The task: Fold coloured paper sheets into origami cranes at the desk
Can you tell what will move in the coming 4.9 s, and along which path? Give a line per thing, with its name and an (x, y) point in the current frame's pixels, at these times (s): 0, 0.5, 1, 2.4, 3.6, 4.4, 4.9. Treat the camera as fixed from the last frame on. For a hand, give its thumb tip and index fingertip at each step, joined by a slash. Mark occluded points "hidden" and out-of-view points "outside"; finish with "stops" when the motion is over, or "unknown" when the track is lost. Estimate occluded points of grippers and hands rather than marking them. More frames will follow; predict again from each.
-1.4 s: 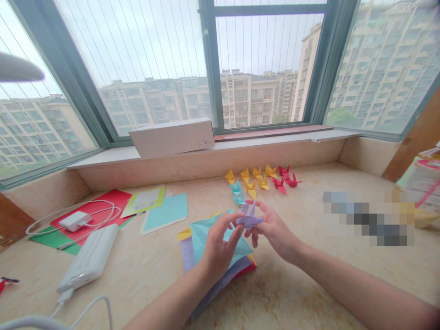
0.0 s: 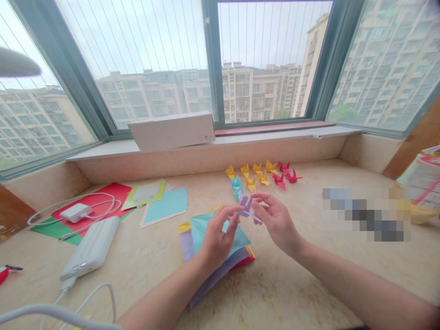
purple origami paper: (247, 207) (247, 222) (250, 227) (245, 205) (242, 218) (241, 209) (239, 212)
left hand: (239, 217)/(245, 211) (236, 217)/(238, 206) (240, 221)/(244, 213) (225, 203)/(224, 207) (245, 223)/(254, 222) (242, 218)/(242, 200) (250, 220)/(239, 210)
right hand: (252, 205)/(249, 200) (244, 215)/(241, 218) (245, 217)/(240, 223) (255, 200)/(258, 188) (252, 213)/(253, 209) (257, 202)/(260, 200) (250, 221)/(250, 221)

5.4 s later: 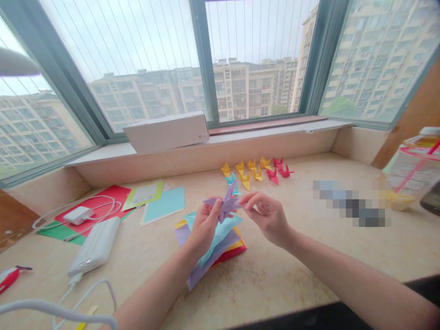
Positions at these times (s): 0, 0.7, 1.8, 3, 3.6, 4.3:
purple origami paper: (225, 204) (237, 203) (230, 203) (239, 206) (238, 209) (236, 204)
left hand: (222, 200)/(226, 202) (231, 207)/(234, 204) (225, 204)/(229, 207) (238, 214)/(225, 191) (238, 215)/(238, 212) (232, 211)/(236, 208)
right hand: (245, 208)/(246, 211) (243, 199)/(245, 197) (239, 204)/(235, 201) (245, 197)/(245, 199) (243, 197)/(244, 194) (240, 208)/(239, 199)

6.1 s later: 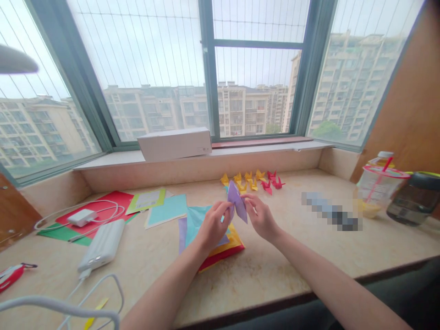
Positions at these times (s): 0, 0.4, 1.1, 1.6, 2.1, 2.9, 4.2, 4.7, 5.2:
purple origami paper: (236, 200) (233, 203) (241, 197) (233, 202) (232, 205) (235, 211) (238, 205) (234, 201) (237, 199)
left hand: (229, 211)/(235, 209) (226, 209)/(231, 201) (230, 208)/(226, 216) (240, 205)/(239, 205) (233, 204)/(230, 214) (231, 206)/(232, 210) (228, 211)/(237, 213) (233, 212)/(234, 204) (226, 204)/(228, 203)
right hand: (245, 203)/(240, 198) (234, 207)/(235, 206) (245, 201)/(244, 203) (237, 214)/(234, 213) (243, 208)/(239, 203) (244, 204)/(238, 206) (245, 210)/(245, 210) (243, 208)/(240, 201) (249, 201)/(246, 193)

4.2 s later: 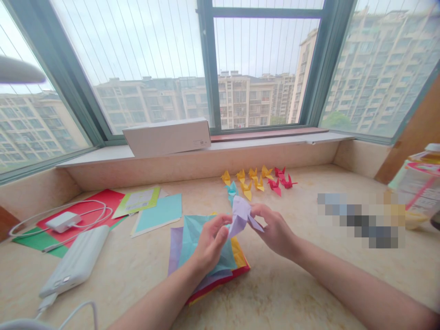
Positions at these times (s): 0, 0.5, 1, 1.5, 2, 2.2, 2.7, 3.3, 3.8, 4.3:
purple origami paper: (241, 214) (236, 208) (239, 205) (235, 216) (236, 211) (236, 213) (237, 212) (236, 211) (235, 208) (237, 205)
left hand: (227, 226)/(239, 225) (234, 223)/(235, 212) (226, 213)/(228, 210) (222, 212)/(224, 209) (220, 207)/(215, 201) (218, 208)/(212, 198) (239, 226)/(240, 229) (232, 214)/(233, 211) (231, 218)/(216, 194) (234, 217)/(234, 204)
right hand: (249, 219)/(249, 221) (247, 219)/(243, 208) (254, 208)/(251, 198) (245, 218)/(242, 198) (248, 216)/(247, 190) (252, 216)/(247, 193) (253, 208)/(246, 197) (256, 201)/(251, 191) (257, 198)/(255, 194) (252, 206)/(250, 206)

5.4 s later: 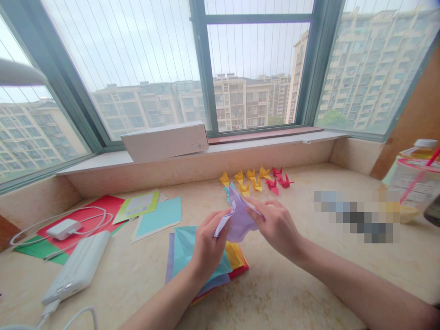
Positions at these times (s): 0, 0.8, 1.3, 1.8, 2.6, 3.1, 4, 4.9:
purple origami paper: (239, 218) (244, 217) (238, 220) (243, 227) (237, 210) (234, 221) (238, 216) (226, 230)
left hand: (230, 221)/(235, 213) (234, 229)/(239, 212) (227, 215)/(233, 213) (235, 220)/(236, 210) (228, 215)/(228, 207) (222, 220)/(223, 208) (222, 208)/(207, 193) (203, 223)/(187, 200)
right hand: (249, 211)/(245, 201) (253, 201)/(250, 201) (250, 211)/(241, 201) (246, 213)/(245, 215) (251, 209)/(250, 207) (249, 212)/(247, 207) (251, 201)/(251, 212) (246, 207)/(244, 201)

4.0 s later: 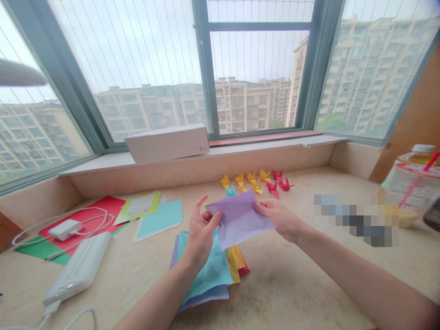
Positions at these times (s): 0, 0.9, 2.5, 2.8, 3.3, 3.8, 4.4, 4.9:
purple origami paper: (239, 218) (227, 232) (201, 268) (202, 266) (198, 258) (222, 258) (242, 288) (249, 258)
stack of creased coloured paper sheets: (208, 265) (208, 265) (215, 266) (213, 267) (209, 246) (224, 239) (231, 243) (234, 237)
left hand: (223, 210)/(208, 195) (205, 224)/(190, 202) (206, 301)/(211, 259) (206, 307)/(209, 262) (192, 259)/(178, 229) (214, 251)/(205, 222) (219, 248)/(220, 239) (235, 257)/(233, 240)
right hand: (252, 203)/(252, 215) (247, 210)/(245, 203) unknown

